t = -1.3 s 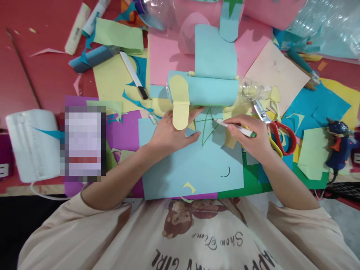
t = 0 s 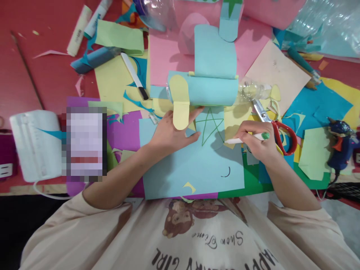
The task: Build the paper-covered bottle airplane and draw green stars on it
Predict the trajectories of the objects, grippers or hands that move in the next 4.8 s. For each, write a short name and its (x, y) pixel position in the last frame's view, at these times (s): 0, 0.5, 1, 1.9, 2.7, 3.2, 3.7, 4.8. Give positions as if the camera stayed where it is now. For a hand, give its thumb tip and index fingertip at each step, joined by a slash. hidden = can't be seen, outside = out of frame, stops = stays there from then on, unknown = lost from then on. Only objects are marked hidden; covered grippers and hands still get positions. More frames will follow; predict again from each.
white marker with green tip and end: (246, 139) (238, 134) (218, 134) (223, 136) (239, 141) (246, 141) (255, 135) (232, 128)
left hand: (197, 131)/(200, 109) (198, 131)/(200, 108) (197, 130)/(201, 108) (198, 131)/(201, 108) (197, 131)/(200, 108) (197, 131)/(201, 108) (198, 130)/(200, 108) (199, 122)/(201, 100)
right hand: (241, 134)/(244, 145) (234, 132)/(227, 134) (212, 140)/(207, 132) (217, 136)/(212, 136) (233, 136)/(233, 147) (240, 136)/(242, 147) (250, 127)/(243, 135) (218, 129)/(216, 128)

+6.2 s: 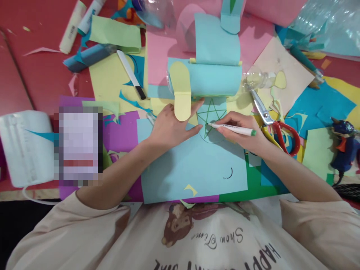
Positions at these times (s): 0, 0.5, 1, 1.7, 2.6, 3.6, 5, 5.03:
white marker with green tip and end: (232, 128) (232, 130) (231, 133) (230, 138) (233, 129) (233, 134) (234, 131) (233, 131)
right hand: (219, 130)/(219, 130) (217, 131)/(218, 131) (216, 135)/(216, 136) (216, 141)/(216, 141) (219, 129)/(218, 130) (218, 136)/(219, 139) (219, 132)/(219, 134) (218, 132)/(219, 134)

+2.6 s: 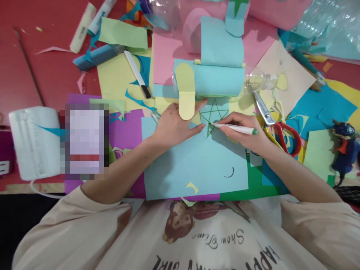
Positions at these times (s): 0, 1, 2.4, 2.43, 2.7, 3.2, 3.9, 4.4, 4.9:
right hand: (221, 128)/(220, 129) (220, 135)/(221, 138) (221, 131)/(221, 133) (221, 131)/(221, 133) (221, 133)/(223, 136) (222, 131)/(223, 134) (222, 128)/(222, 130) (222, 129)/(224, 132) (223, 131)/(224, 134)

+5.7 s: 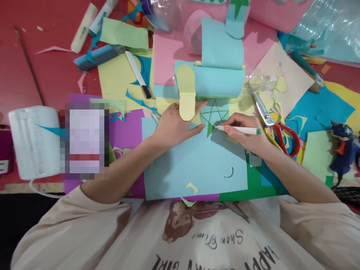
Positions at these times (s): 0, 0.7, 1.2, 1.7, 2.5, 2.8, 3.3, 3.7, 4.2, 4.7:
white marker with green tip and end: (237, 129) (238, 129) (236, 131) (236, 132) (236, 133) (241, 122) (236, 119) (235, 122) (234, 125) (237, 119)
right hand: (223, 128)/(225, 132) (223, 128)/(227, 133) (221, 131)/(223, 134) (221, 131)/(223, 135) (221, 132)/(222, 135) (226, 122)/(225, 119) (228, 119)/(221, 115) (226, 122)/(220, 120) (225, 125)/(219, 124) (228, 118)/(221, 115)

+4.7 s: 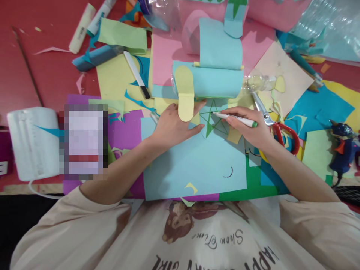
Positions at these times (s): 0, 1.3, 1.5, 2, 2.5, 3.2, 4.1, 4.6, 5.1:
right hand: (227, 118)/(220, 115) (226, 123)/(220, 124) (226, 122)/(220, 121) (228, 118)/(221, 115) (226, 122)/(220, 121) (227, 122)/(221, 124) (228, 119)/(223, 121) (229, 121)/(224, 126) (230, 118)/(224, 120)

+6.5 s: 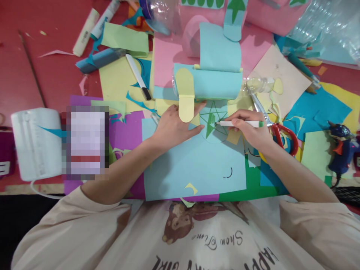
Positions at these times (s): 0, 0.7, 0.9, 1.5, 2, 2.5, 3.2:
white marker with green tip and end: (239, 124) (240, 120) (240, 120) (241, 122) (242, 121) (243, 121) (248, 119)
right hand: (232, 121)/(226, 126) (233, 117)/(227, 121) (234, 117)/(227, 122) (235, 119)/(229, 125) (236, 118)/(229, 123) (237, 118)/(230, 123) (241, 112)/(235, 121)

